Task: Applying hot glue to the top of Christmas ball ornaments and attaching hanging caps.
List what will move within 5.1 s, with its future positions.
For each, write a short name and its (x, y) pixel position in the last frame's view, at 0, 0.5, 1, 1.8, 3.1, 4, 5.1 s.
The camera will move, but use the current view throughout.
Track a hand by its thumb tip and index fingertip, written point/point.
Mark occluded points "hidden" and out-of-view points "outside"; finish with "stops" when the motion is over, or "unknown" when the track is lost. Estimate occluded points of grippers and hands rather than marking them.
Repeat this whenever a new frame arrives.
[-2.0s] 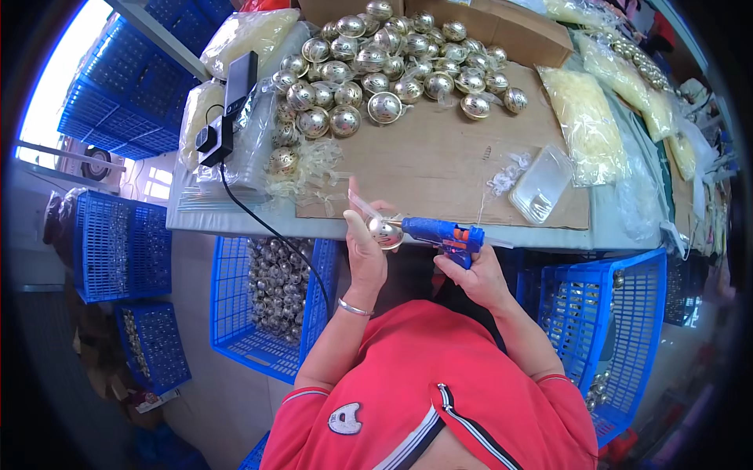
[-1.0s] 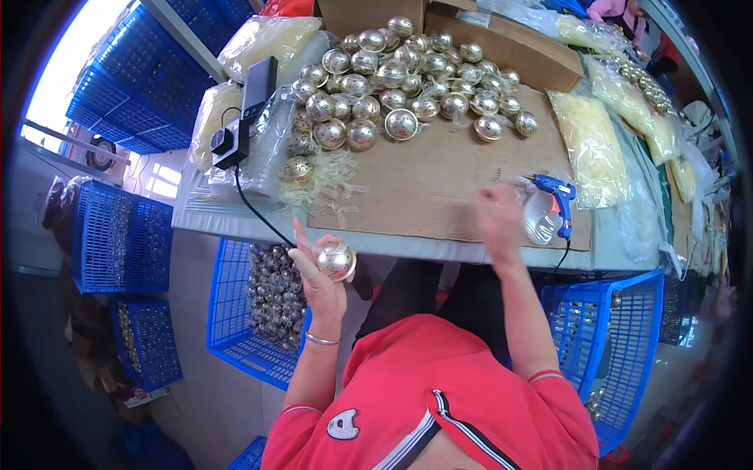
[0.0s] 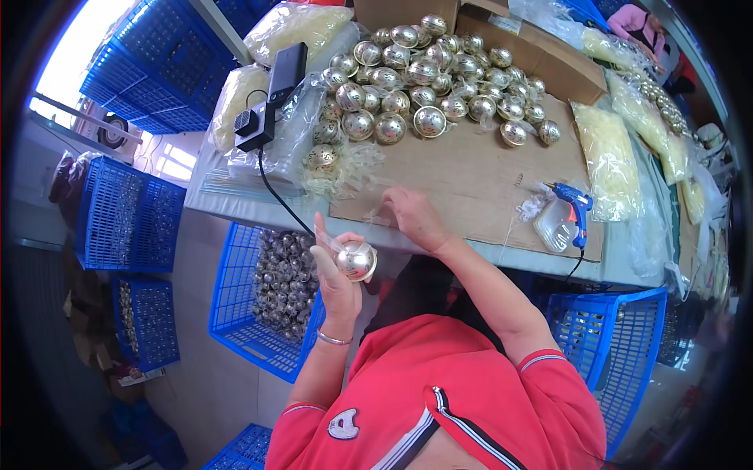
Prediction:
gold ball ornament: (356, 260) (349, 260) (351, 258) (362, 255) (433, 252) hidden hidden
sheer ribbon bow: (376, 211) (371, 213) (377, 215) (419, 218) (440, 245) hidden hidden
left hand: (309, 248)/(319, 216) (301, 250)/(310, 216) (305, 247)/(315, 216) (316, 240)/(325, 209) (424, 231)/(415, 199) (264, 301)/(232, 280) (434, 134)/(421, 105)
right hand: (390, 208)/(387, 201) (381, 210)/(372, 209) (379, 213)/(374, 203) (430, 225)/(426, 224) (450, 247)/(452, 245) (456, 259)/(455, 259) (487, 298)/(481, 306)

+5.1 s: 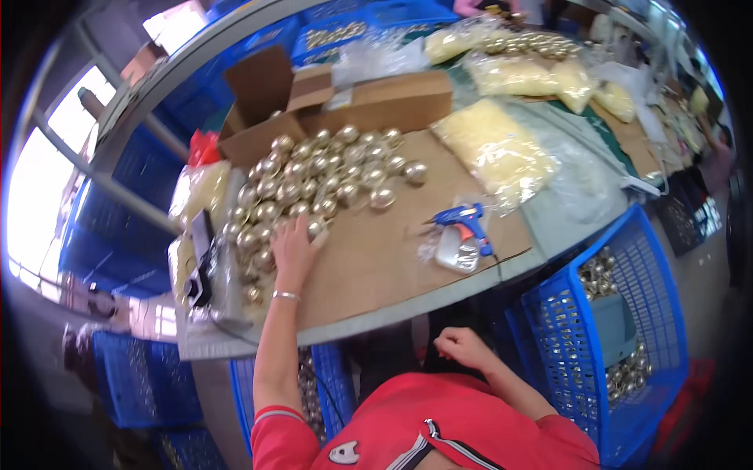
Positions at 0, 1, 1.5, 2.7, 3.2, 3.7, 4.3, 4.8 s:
blue hot glue gun: (465, 219) (465, 219) (465, 219) (465, 219) (465, 219) (461, 217) (437, 289) (396, 321)
gold ball ornament: (315, 229) (360, 314) (358, 330) (369, 333) (369, 330) (350, 330) (348, 327) (345, 325)
left hand: (323, 234)/(304, 216) (379, 320)/(367, 300) (379, 339)/(365, 314) (373, 335)/(354, 304) (365, 323)/(340, 297) (345, 317)/(315, 293) (303, 322)/(314, 293) (310, 320)/(311, 293)
right hand: (437, 341)/(438, 349) (387, 312)/(375, 305) (381, 294)/(380, 298) (372, 319)/(370, 313) (378, 326)/(374, 316) (473, 239)/(487, 221) (430, 326)/(423, 309) (390, 342)/(396, 336)

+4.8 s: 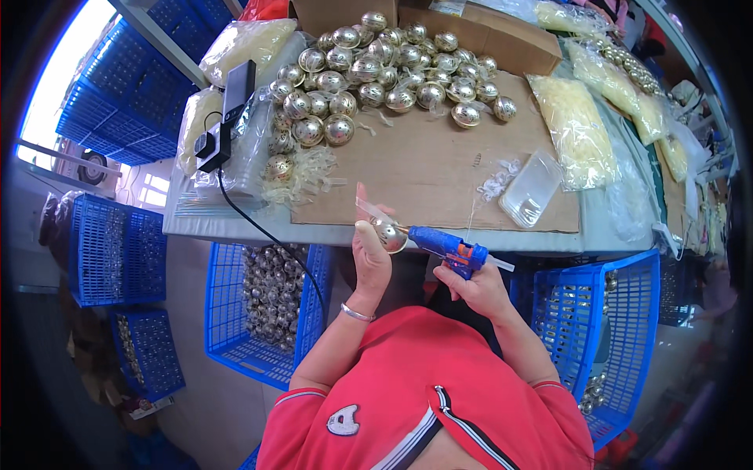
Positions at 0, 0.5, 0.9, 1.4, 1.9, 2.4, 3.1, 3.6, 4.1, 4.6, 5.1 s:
blue hot glue gun: (453, 249) (458, 245) (526, 187) (535, 168) stops
gold ball ornament: (388, 235) (391, 232) (357, 232) (317, 256) (318, 261) (321, 265) (328, 263) (367, 231) (404, 229) (404, 229) (403, 235)
sheer ribbon bow: hidden hidden hidden hidden hidden hidden (377, 160) (400, 229) (422, 233) (422, 239) (412, 234)
left hand: (359, 218)/(359, 187) (357, 217)/(360, 188) (311, 223)/(316, 191) (269, 255)/(274, 224) (274, 258)/(278, 228) (278, 261)/(283, 232) (287, 257)/(289, 228) (344, 226)/(333, 188) (412, 236)/(374, 186) (425, 236)/(383, 190) (392, 220)/(378, 189)
right hand: (437, 271)/(440, 266) (439, 267)/(441, 259) (530, 213)/(524, 206) (426, 191)/(428, 181) (392, 191)/(397, 185) (358, 183)/(364, 177) (378, 173)/(395, 172) (399, 215)/(407, 215) (417, 215)/(423, 219) stops

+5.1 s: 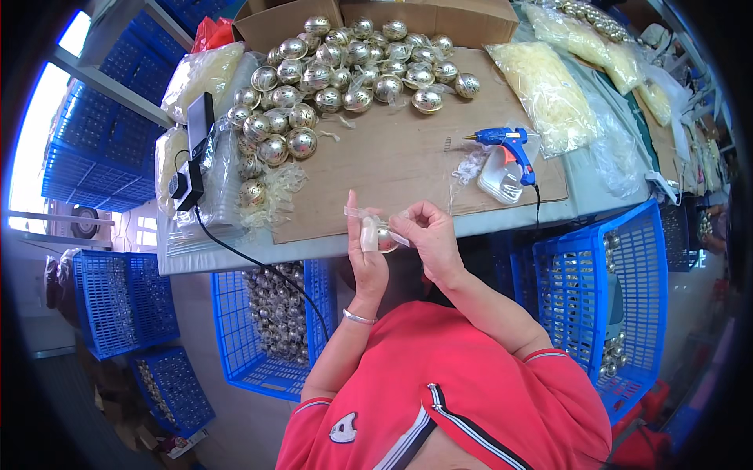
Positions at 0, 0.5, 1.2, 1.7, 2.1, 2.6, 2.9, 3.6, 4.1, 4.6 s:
gold ball ornament: (384, 236) (387, 236) (388, 238) (385, 247) (354, 254) (350, 260) (342, 259) hidden hidden hidden
gold ball ornament: (427, 101) (427, 101) (427, 101) (427, 101) (427, 101) (427, 101) (427, 101) (426, 101) (372, 239) (382, 248)
sheer ribbon bow: (392, 234) (394, 234) (391, 230) (385, 234) (358, 241) (354, 250) (343, 246) hidden hidden hidden
left hand: (369, 223)/(350, 194) (380, 224)/(367, 195) (372, 222)/(380, 210) (362, 229)/(373, 215) (324, 237)/(339, 218) (348, 253)/(334, 223) (300, 261)/(329, 222) (231, 310)/(241, 304) (346, 221)/(365, 208) (359, 230)/(380, 223)
right hand: (395, 217)/(403, 220) (395, 219)/(403, 222) (397, 218)/(405, 223) (393, 226)/(400, 231) (395, 210)/(397, 214) (388, 228)/(389, 221) (394, 228)/(395, 222) (414, 110)/(439, 92) (372, 254)/(367, 213) (418, 209)/(411, 206)

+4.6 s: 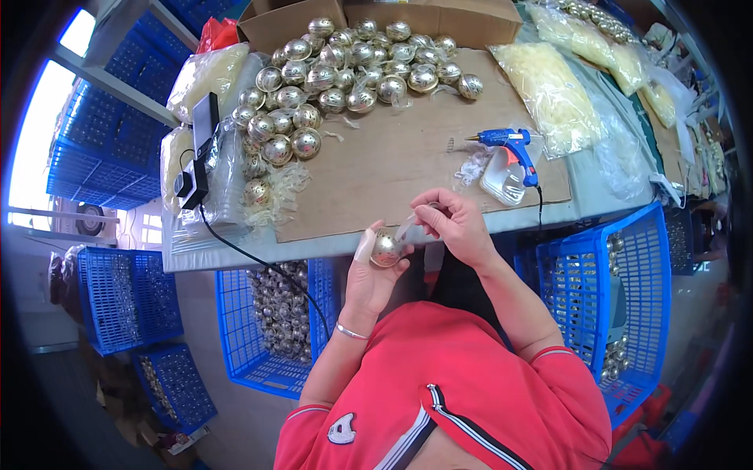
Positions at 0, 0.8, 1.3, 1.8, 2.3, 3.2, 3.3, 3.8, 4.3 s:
blue hot glue gun: (511, 142) (511, 142) (511, 142) (511, 142) (511, 142) (508, 142) (511, 143) (472, 207) (414, 240)
gold ball ornament: (385, 248) (406, 260) (404, 249) (414, 245) (399, 224) (336, 247) (340, 245) (348, 237) (345, 236)
left hand: (362, 230)/(383, 223) (401, 259)/(403, 243) (407, 250)/(374, 211) (419, 235)/(391, 201) (409, 211)/(375, 184) (336, 233)/(289, 207) (343, 229)/(296, 204) (297, 233)/(309, 199) (302, 233)/(302, 204)
right hand: (420, 210)/(413, 207) (427, 229)/(426, 221) (418, 243)/(423, 239) (431, 245)/(434, 241) (419, 229)/(420, 227) (521, 166)/(535, 164) (520, 167)/(533, 167) (458, 241)/(451, 233) (402, 264)/(407, 256)

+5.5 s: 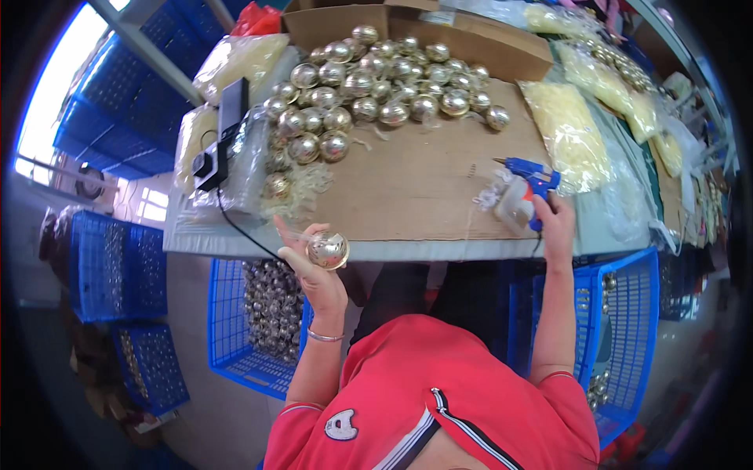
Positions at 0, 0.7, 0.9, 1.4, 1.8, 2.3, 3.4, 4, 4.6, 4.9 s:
gold ball ornament: (327, 249) (310, 275) (304, 276) (320, 271) (339, 247) (373, 238) (362, 223) (237, 318) hidden hidden
sheer ribbon bow: hidden (332, 177) (358, 190) (377, 196) (391, 209) (383, 236) (349, 213) hidden hidden hidden
left hand: (277, 249)/(277, 218) (263, 280)/(267, 248) (260, 278)/(260, 249) (275, 270)/(279, 241) (304, 244)/(303, 213) (374, 228)/(335, 198) (334, 212)/(314, 192) (214, 317)/(221, 308) (267, 273)/(287, 259) (269, 277)/(292, 263)
right hand: (534, 198)/(532, 194) (335, 176)/(338, 169) (373, 199)/(373, 191) (374, 178)/(379, 175) (392, 195)/(394, 195) (385, 218)/(389, 223) (372, 229)/(369, 208) (385, 164)/(373, 155) (328, 223)/(322, 213) (302, 258)/(296, 252)

